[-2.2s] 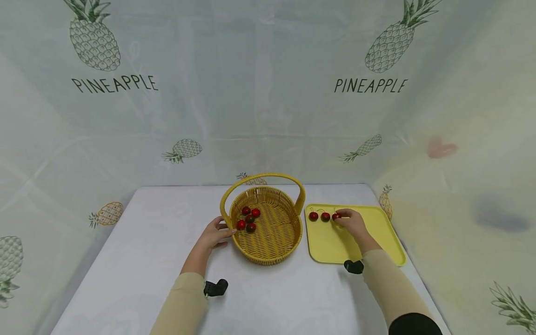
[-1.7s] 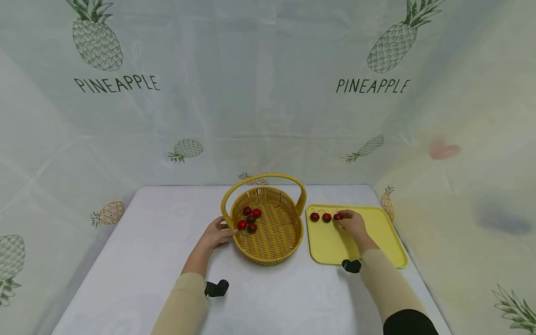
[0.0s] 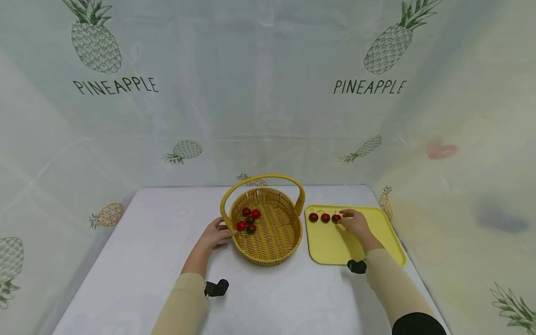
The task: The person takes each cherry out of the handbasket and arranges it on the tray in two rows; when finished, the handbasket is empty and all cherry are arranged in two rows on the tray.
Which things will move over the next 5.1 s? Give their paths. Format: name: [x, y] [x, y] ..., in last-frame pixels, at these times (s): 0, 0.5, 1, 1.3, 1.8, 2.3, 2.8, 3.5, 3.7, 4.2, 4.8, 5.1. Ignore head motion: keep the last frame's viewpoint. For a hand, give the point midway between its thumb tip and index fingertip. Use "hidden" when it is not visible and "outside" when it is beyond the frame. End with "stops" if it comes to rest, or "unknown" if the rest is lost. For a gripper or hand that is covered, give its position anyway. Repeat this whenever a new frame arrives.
right hand: [343, 219] [337, 221] [320, 225] [309, 227] [290, 231] [271, 232] [259, 228] [253, 229] [252, 230] [250, 232] stops

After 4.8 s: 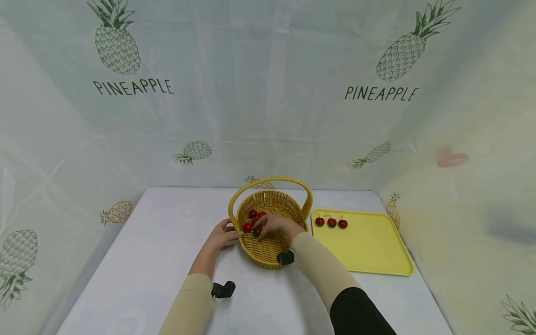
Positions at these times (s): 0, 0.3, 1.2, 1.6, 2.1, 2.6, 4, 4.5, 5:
dark red cherry: [257, 232] [258, 232] [268, 233] [277, 233] [287, 235] [302, 233] [339, 223] [347, 220] [353, 220]
right hand: [256, 236] [257, 237] [267, 236] [275, 238] [286, 241] [301, 238] [340, 227] [349, 223] [355, 223]

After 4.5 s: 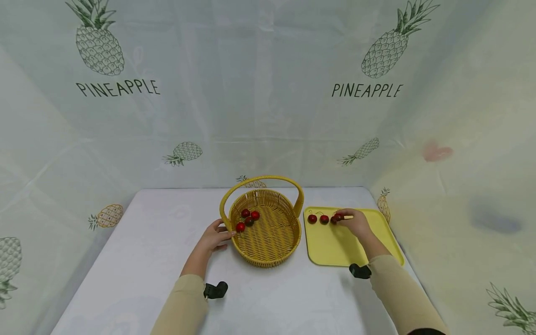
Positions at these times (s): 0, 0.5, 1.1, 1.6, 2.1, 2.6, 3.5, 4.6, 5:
right hand: [340, 219] [346, 219] [349, 221] [349, 223] [347, 223] [348, 223] [339, 219] [300, 227] [284, 231]

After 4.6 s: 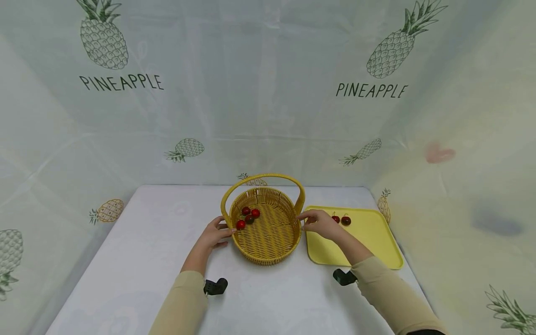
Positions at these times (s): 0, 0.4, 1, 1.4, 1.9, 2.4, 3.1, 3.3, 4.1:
right hand: [301, 226] [285, 229] [262, 229] [252, 230] [246, 226] [241, 228] [238, 230] [238, 231] [245, 234]

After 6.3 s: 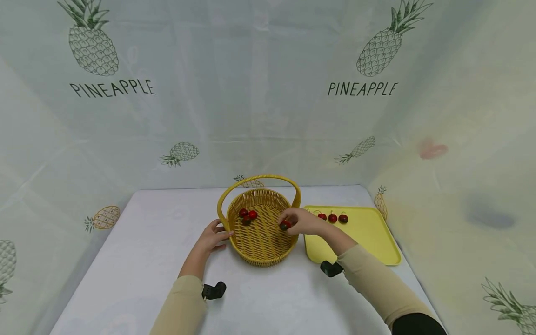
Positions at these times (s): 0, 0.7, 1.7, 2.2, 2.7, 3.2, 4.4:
bright red cherry: [286, 225] [300, 221] [314, 221] [315, 224] [315, 225] [316, 226] [313, 231]
right hand: [284, 232] [301, 224] [317, 224] [315, 224] [317, 226] [318, 230] [314, 236]

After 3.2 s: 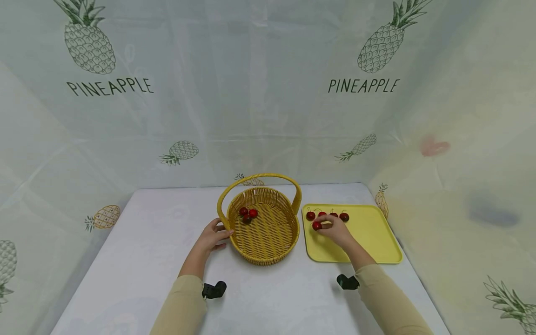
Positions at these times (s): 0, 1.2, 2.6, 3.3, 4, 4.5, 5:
right hand: [318, 228] [314, 235] [314, 229] [290, 225] [265, 226] [255, 225] [249, 223]

